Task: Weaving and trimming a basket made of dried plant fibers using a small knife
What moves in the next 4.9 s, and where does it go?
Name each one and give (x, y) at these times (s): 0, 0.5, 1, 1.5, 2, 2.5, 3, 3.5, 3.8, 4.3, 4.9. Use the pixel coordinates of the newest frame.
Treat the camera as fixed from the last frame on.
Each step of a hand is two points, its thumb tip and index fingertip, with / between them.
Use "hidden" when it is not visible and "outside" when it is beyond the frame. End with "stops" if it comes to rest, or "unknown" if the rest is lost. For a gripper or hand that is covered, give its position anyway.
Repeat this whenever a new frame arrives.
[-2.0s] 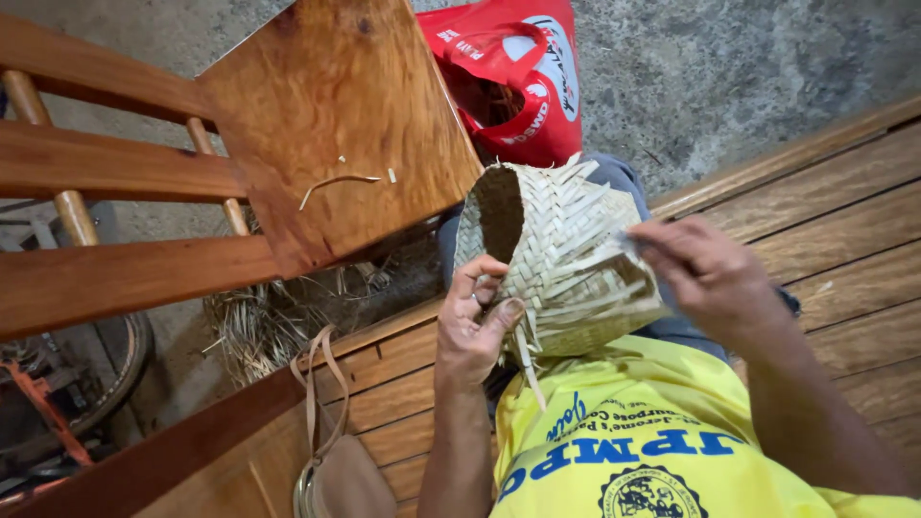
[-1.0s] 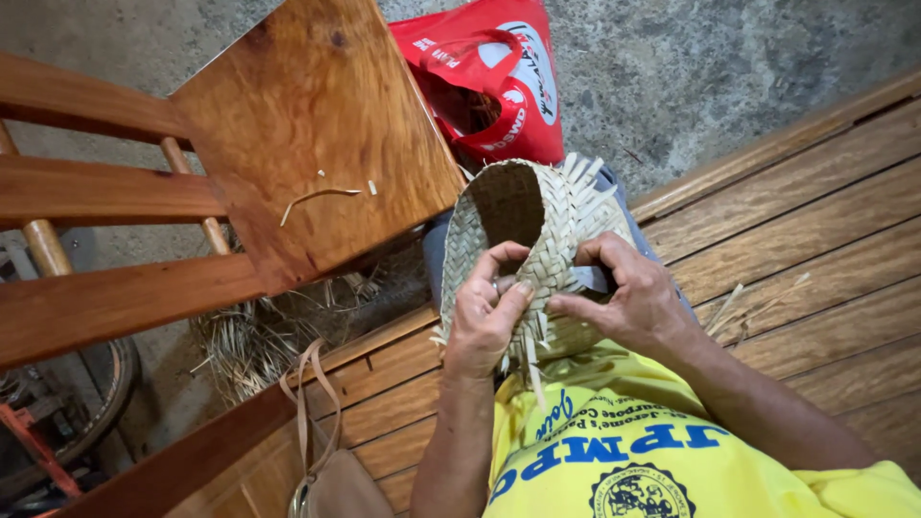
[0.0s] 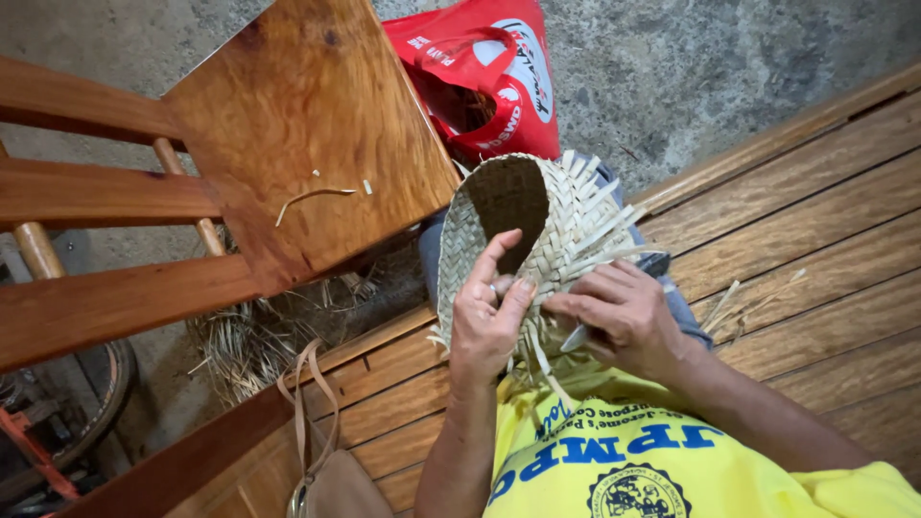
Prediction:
woven fiber basket: (530, 256) (533, 257) (542, 248) (548, 245) (546, 245) (552, 243) (551, 242) (565, 238) (568, 246) stops
small black-handled knife: (614, 302) (613, 310) (614, 305) (591, 305) (599, 291) (616, 289) (607, 288) (626, 276) (664, 273) (668, 284) (650, 284)
left hand: (525, 286)/(512, 234) (540, 296)/(524, 234) (542, 307)/(512, 245) (535, 300)/(544, 288) (547, 307)/(543, 299) (536, 305)/(527, 293) (539, 309)/(528, 294) (535, 301)/(527, 294) (539, 303)/(531, 298) stops
right hand: (560, 319)/(548, 303) (576, 342)/(554, 317) (588, 339)/(549, 320) (560, 297)/(550, 298) (571, 306)/(566, 295) (565, 308)/(544, 288) (552, 304)/(546, 288) (585, 301)/(566, 284) (577, 293)/(588, 284) (573, 291)/(594, 291) (567, 293)/(579, 281)

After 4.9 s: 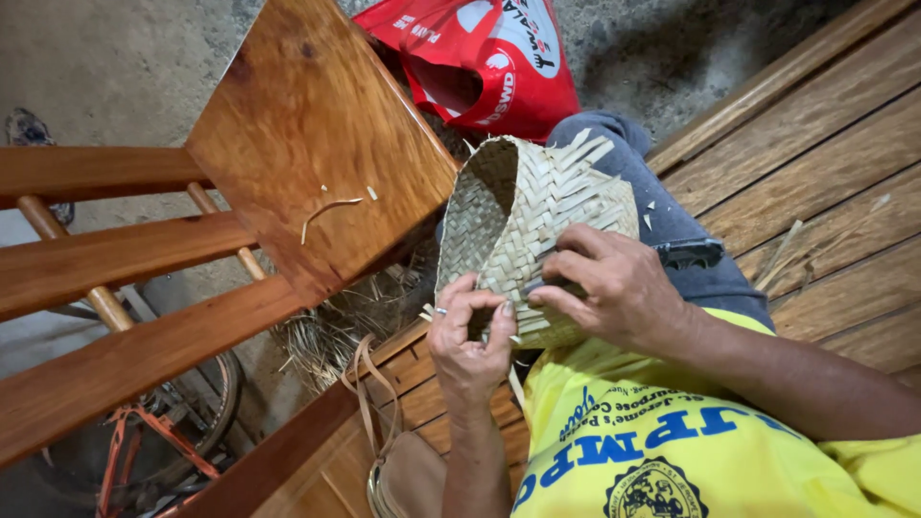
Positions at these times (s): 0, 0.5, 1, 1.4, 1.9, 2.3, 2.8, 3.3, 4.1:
small black-handled knife: (622, 269) (610, 273) (610, 271) (610, 273) (609, 269) (593, 274) (598, 277) (603, 275) (609, 273)
left hand: (508, 304)/(501, 301) (509, 306)/(500, 307) (509, 310)/(504, 307) (513, 308)/(505, 306) (515, 307)/(507, 302) (509, 319)/(498, 304) (508, 314)/(495, 306) (506, 311)/(498, 300) (517, 296)/(508, 283)

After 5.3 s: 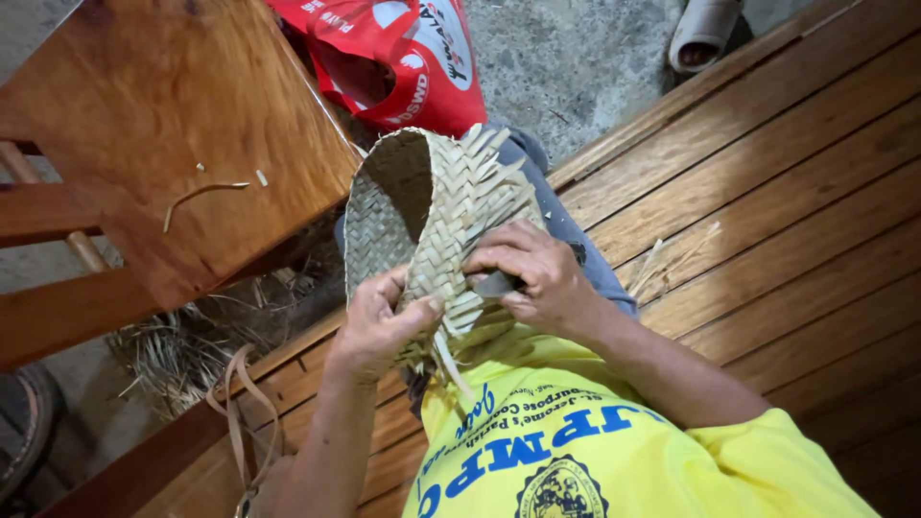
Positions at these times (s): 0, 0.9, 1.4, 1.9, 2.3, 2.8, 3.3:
woven fiber basket: (437, 235) (429, 232) (438, 236) (444, 252) (453, 252) (465, 246) (438, 273)
small black-handled knife: (518, 273) (498, 281) (514, 281) (539, 315) (568, 307) (582, 307) (560, 320)
left hand: (443, 307)/(442, 295) (419, 310)/(402, 298) (424, 323)/(403, 296) (463, 311)/(470, 281) (507, 313)/(514, 281) (540, 316)/(545, 287) (402, 333)/(409, 304)
right hand: (470, 282)/(467, 265) (456, 283)/(458, 264) (471, 280)/(470, 266) (497, 305)/(499, 304) (530, 309)/(538, 303) (555, 308)/(565, 300) (524, 310)/(529, 265)

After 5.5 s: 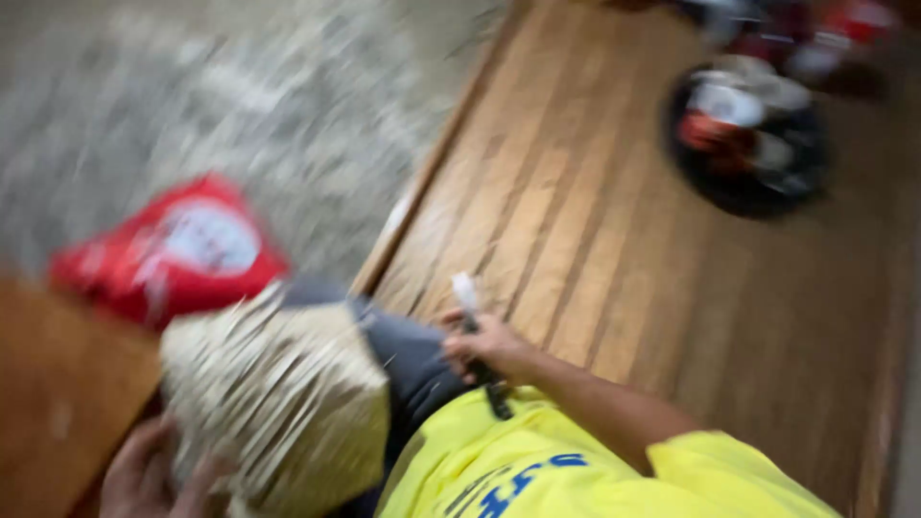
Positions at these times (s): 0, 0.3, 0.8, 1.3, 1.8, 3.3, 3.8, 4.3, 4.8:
woven fiber basket: (276, 400) (299, 350) (289, 397) (275, 404) (280, 392) (283, 395) (275, 406) (281, 405) (287, 401)
small black-handled knife: (479, 350) (502, 336) (452, 347) (367, 408) (362, 387) (368, 379) (335, 471) (338, 495) (349, 489)
left hand: (209, 482)/(158, 444) (247, 427)/(244, 389) (275, 491)/(238, 435) (268, 486)/(257, 436) (280, 497)/(233, 434) (294, 484)/(263, 470) (263, 477)/(261, 450) (280, 486)/(273, 463) (294, 482)/(288, 460)
right hand: (450, 347)/(447, 324) (482, 324)/(476, 301) (442, 379)/(428, 335) (351, 436)/(334, 393) (349, 409)/(345, 381) (360, 400)/(359, 377) (323, 468)/(302, 453) (323, 504)/(307, 481) (330, 493)/(321, 483)

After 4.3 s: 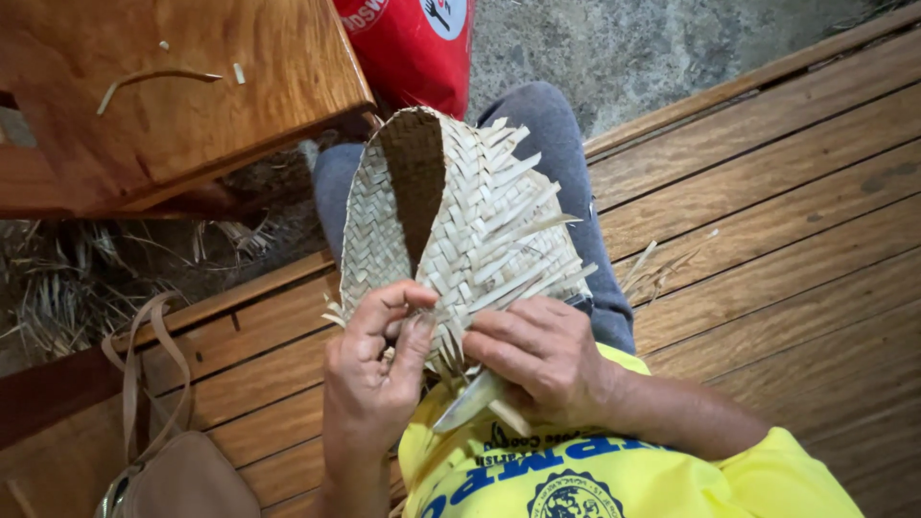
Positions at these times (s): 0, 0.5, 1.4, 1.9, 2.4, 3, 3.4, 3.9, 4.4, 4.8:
woven fiber basket: (455, 230) (460, 227) (463, 217) (460, 216) (457, 213) (472, 215) (483, 212) (489, 210) (478, 213) (500, 269)
small black-handled knife: (501, 374) (508, 369) (548, 326) (546, 302) (525, 357) (530, 311) (520, 330) (525, 331) (589, 269) (622, 314)
left hand: (430, 327)/(428, 297) (441, 327)/(450, 304) (445, 331)/(420, 304) (448, 335)/(404, 287) (442, 318)/(407, 290) (479, 340)/(462, 325) (467, 340)/(464, 329) (480, 322)/(468, 307) (450, 305)/(435, 305) (441, 307)/(438, 298)
right hand: (474, 370)/(467, 340) (478, 359)/(477, 347) (503, 326)/(503, 316) (498, 312)/(500, 307) (480, 355)/(480, 348) (486, 319)/(491, 308) (500, 326)/(484, 302) (497, 339)/(499, 307) (574, 285)/(570, 249) (555, 342)/(559, 313)

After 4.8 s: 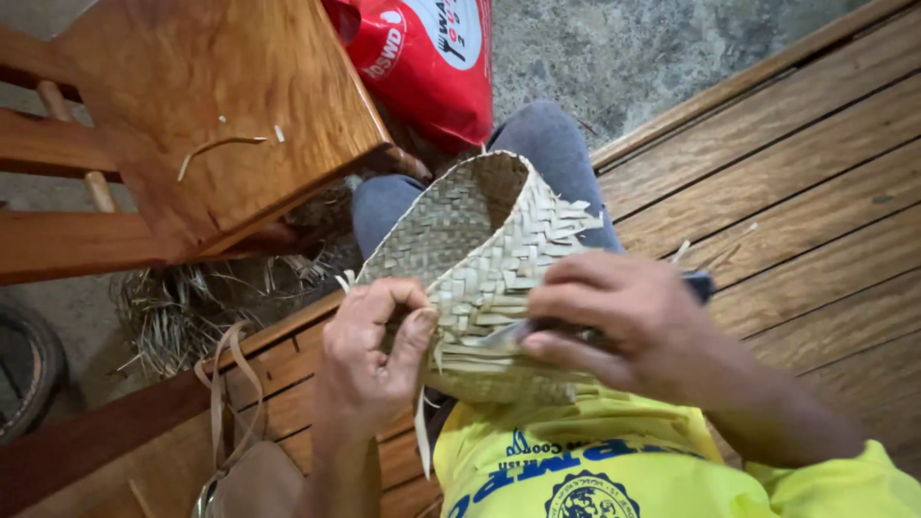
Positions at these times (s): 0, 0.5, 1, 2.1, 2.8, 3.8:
woven fiber basket: (478, 278) (469, 266) (466, 269) (480, 266) (477, 265) (488, 261)
small black-handled knife: (597, 314) (566, 316) (566, 326) (583, 324) (547, 325) (548, 327)
left hand: (428, 316)/(425, 307) (413, 335)/(405, 329) (402, 366)/(394, 361) (418, 358)/(411, 350) (421, 360)/(414, 349) (443, 350)/(431, 344)
right hand: (531, 344)/(536, 316) (489, 336)/(494, 310) (488, 345)/(489, 316) (499, 340)/(493, 313) (484, 342)/(510, 315) (484, 346)/(508, 313)

